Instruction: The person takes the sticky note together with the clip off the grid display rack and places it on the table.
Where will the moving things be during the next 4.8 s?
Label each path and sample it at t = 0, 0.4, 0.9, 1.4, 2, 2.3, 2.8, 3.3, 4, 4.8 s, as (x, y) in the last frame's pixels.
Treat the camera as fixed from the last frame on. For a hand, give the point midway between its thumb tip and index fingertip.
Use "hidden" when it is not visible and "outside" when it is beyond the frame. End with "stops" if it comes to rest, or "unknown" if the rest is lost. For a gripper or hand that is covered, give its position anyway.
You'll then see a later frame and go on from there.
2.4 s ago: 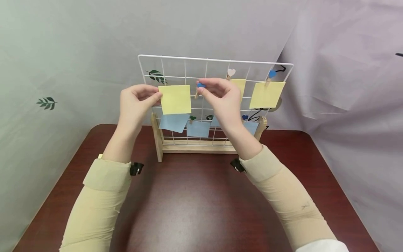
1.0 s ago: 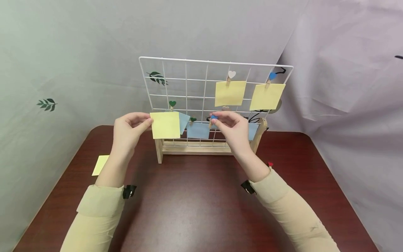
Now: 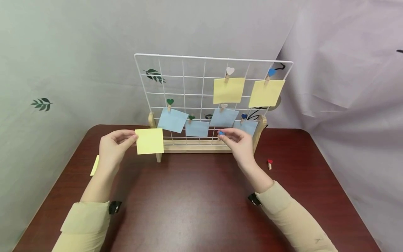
yellow sticky note: (150, 141) (145, 147) (141, 152) (137, 158) (136, 159) (135, 159) stops
wooden clip with blue heart: (220, 136) (224, 143) (231, 149) (240, 152) (250, 155) (255, 155) (262, 155) (268, 157) (278, 163) (278, 164)
left hand: (132, 136) (127, 141) (121, 149) (118, 154) (118, 154) (117, 154) (115, 155) stops
right hand: (217, 133) (222, 141) (230, 146) (238, 150) (249, 152) (253, 152) (262, 153) (269, 154) (278, 160) (277, 161)

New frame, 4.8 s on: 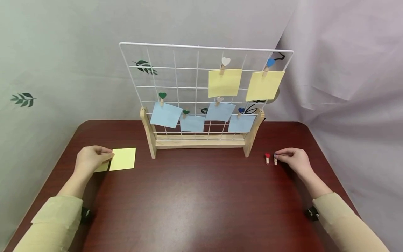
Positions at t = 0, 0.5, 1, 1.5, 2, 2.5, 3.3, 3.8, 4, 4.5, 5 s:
left hand: (106, 155) (106, 154) (107, 153) (111, 150) (117, 145) (126, 142) (141, 140) (152, 136) (157, 134) (170, 129) (183, 118)
right hand: (275, 156) (275, 156) (277, 154) (279, 151) (276, 148) (272, 145) (262, 141) (256, 137) (252, 135) (240, 130) (232, 124)

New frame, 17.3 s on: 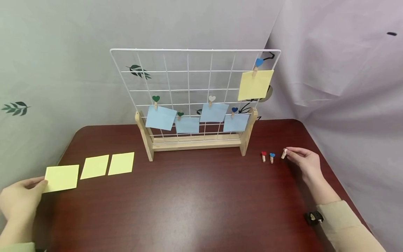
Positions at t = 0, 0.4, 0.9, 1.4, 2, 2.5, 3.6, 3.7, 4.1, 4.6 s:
yellow sticky note: (61, 178) (66, 179) (69, 178) (69, 177) (64, 182) stops
right hand: (286, 150) (281, 153) (280, 153) (281, 153) (283, 150) (284, 148) (280, 146) (279, 145) (277, 144) (277, 141)

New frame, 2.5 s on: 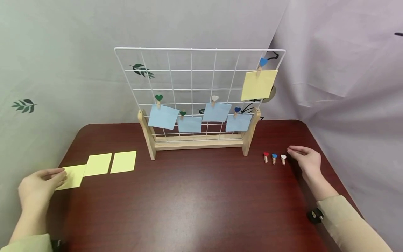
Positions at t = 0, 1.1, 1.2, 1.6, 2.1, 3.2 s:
right hand: (286, 149) (283, 147) (282, 146) (280, 145) (280, 142) (273, 126)

